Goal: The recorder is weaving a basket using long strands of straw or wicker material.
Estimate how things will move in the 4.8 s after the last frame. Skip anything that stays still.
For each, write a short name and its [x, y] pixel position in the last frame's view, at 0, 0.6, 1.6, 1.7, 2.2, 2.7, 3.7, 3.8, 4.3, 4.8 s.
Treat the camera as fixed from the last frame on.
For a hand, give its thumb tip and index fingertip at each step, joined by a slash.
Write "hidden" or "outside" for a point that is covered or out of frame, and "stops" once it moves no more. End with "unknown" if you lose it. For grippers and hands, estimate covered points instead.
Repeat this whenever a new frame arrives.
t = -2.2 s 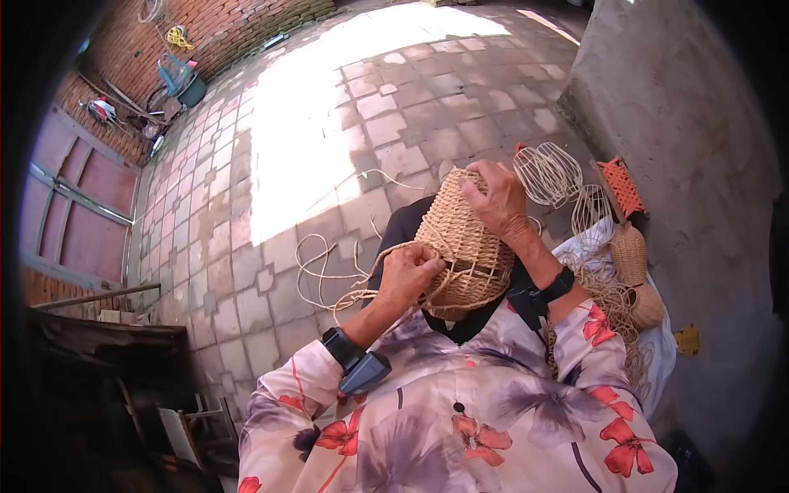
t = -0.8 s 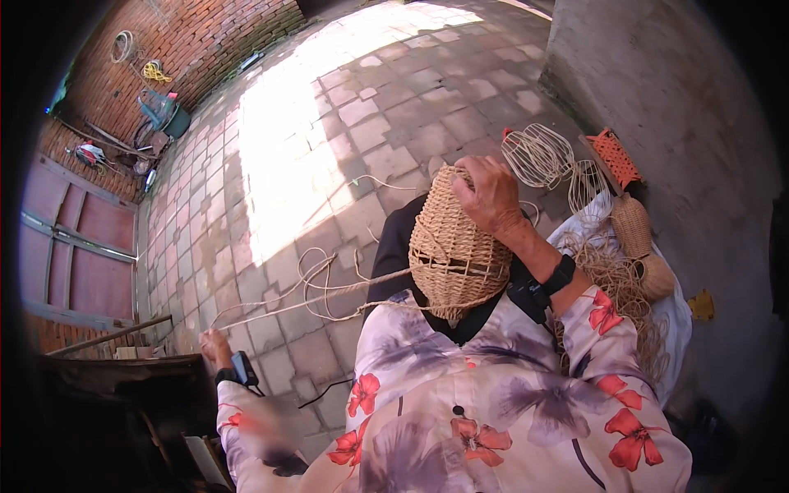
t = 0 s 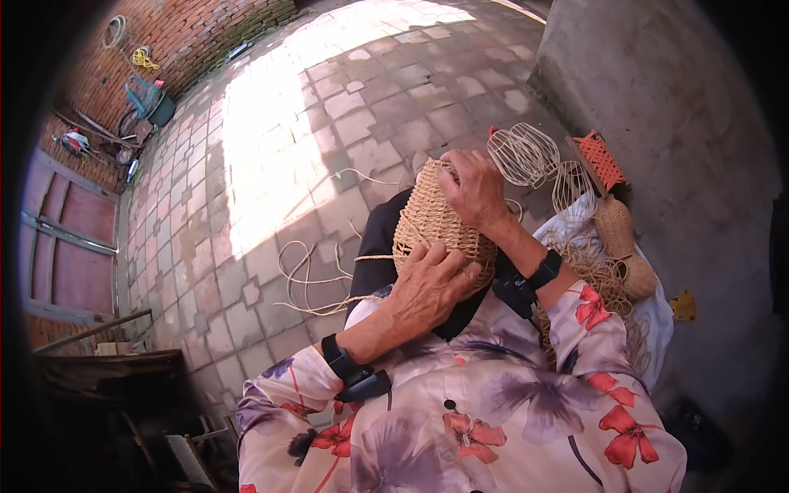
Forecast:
long straw weaving strand: [374, 258] [371, 258] [373, 236] [362, 229] [372, 228] [371, 230] [368, 238] [369, 242] [339, 272] [371, 256]
left hand: [460, 292]/[479, 270] [365, 263]/[381, 261] [365, 245]/[378, 240] [382, 244]/[392, 239] [398, 241]/[395, 245] [403, 244]/[401, 249] [408, 255]/[399, 262] [411, 258]/[405, 264] [273, 283]/[277, 291] [349, 250]/[352, 242]

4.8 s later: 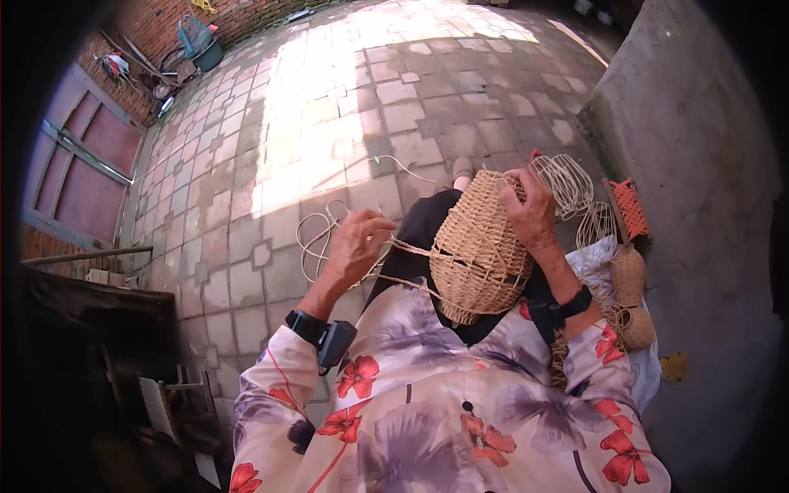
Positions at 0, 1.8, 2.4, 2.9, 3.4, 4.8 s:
long straw weaving strand: [409, 246] [389, 235] [383, 242] [383, 242] [347, 247] [413, 236]
left hand: [387, 235]/[391, 228] [430, 246]/[432, 250] [439, 255]/[440, 258] [435, 253]/[433, 257] [276, 231]/[273, 230] [385, 221]/[394, 222]

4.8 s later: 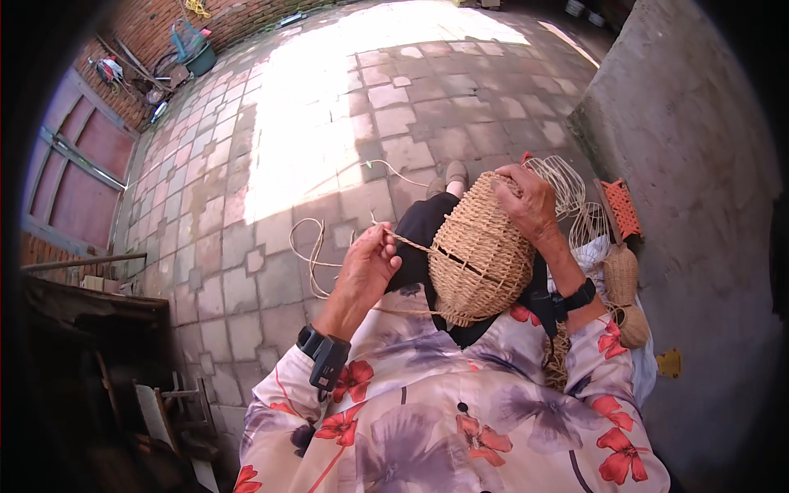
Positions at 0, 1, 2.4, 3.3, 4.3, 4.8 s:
long straw weaving strand: [407, 240] [404, 224] [375, 247] [385, 276] [418, 278] [412, 223]
left hand: [378, 226]/[387, 226] [433, 252]/[430, 250] [319, 256]/[319, 263] [340, 230]/[346, 230] [429, 245]/[425, 246] [427, 244]/[428, 246]

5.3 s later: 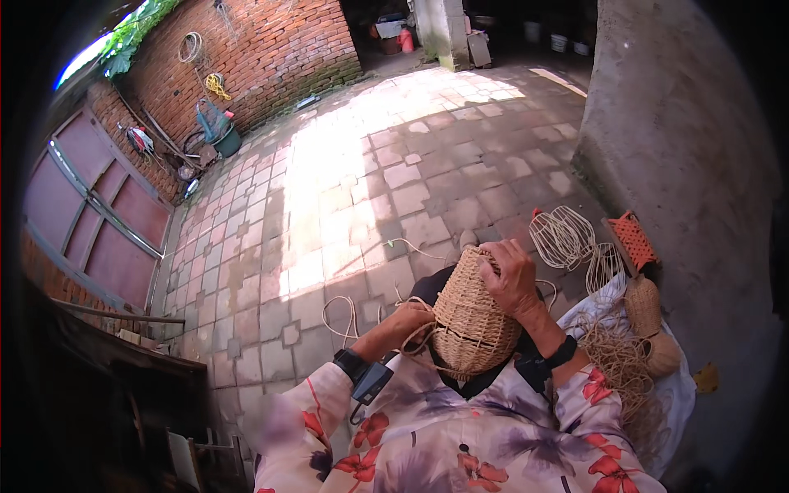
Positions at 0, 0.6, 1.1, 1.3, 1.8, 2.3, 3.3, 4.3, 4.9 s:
long straw weaving strand: [417, 338] [453, 354] [405, 320] [410, 321] [434, 325] [382, 346] [437, 298] [391, 291] [407, 310]
left hand: [433, 327]/[433, 327] [446, 322]/[449, 330] [380, 319]/[374, 317] [376, 324]/[372, 322] [422, 330]/[424, 327] [309, 351]/[316, 354] [435, 312]/[436, 318] [438, 318]/[438, 316] [375, 305]/[370, 312]

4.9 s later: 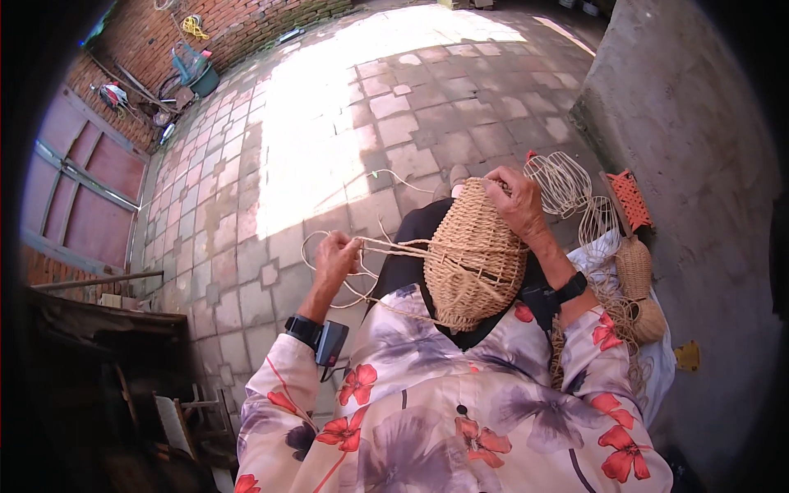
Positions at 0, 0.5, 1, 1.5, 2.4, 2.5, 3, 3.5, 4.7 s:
woven straw basket: [476, 254] [475, 255] [474, 258] [477, 255] [477, 256] [477, 256] [487, 238] [496, 265] [485, 267]
long straw weaving strand: [392, 246] [393, 260] [418, 244] [414, 235] [413, 239] [407, 248] [414, 238] [420, 227] [418, 251]
left hand: [356, 241]/[351, 249] [340, 259]/[330, 251] [416, 253]/[409, 260] [413, 250]/[416, 234] [403, 246]/[409, 246] [410, 261]/[413, 251] [436, 276]/[425, 250] [449, 315]/[448, 300] [418, 287]/[415, 291]
right hand: [486, 183]/[490, 181] [479, 182]/[486, 178] [472, 186]/[482, 184] [492, 189]/[496, 181] [503, 191]/[505, 182] [506, 191]/[507, 182] [553, 184]/[547, 180] [515, 187]/[519, 185] [511, 198]/[517, 193]

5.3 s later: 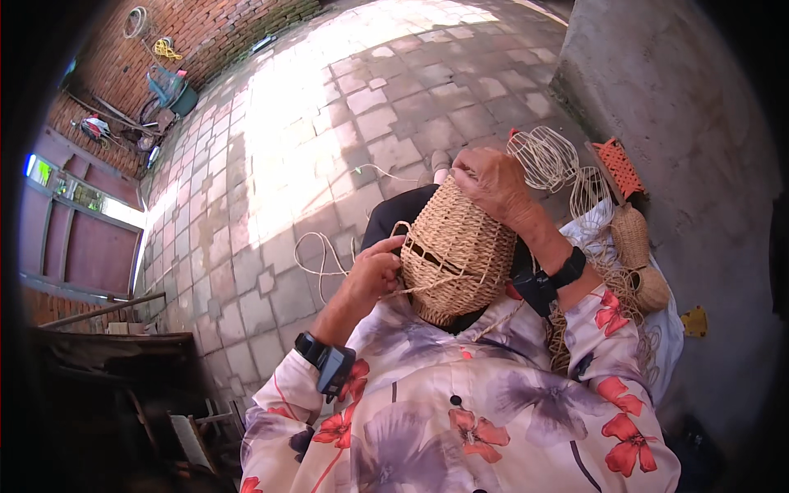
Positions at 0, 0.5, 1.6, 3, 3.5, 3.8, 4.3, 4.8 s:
long straw weaving strand: [401, 227] [378, 224] [389, 218] [377, 255] [416, 262] [383, 247] [401, 228] [422, 313]
left hand: [397, 258]/[409, 241] [325, 197]/[341, 192] [424, 244]/[419, 246] [339, 261]/[335, 258] [408, 253]/[408, 247] [357, 246]/[354, 248] [413, 242]/[411, 246] [419, 260]/[419, 256]

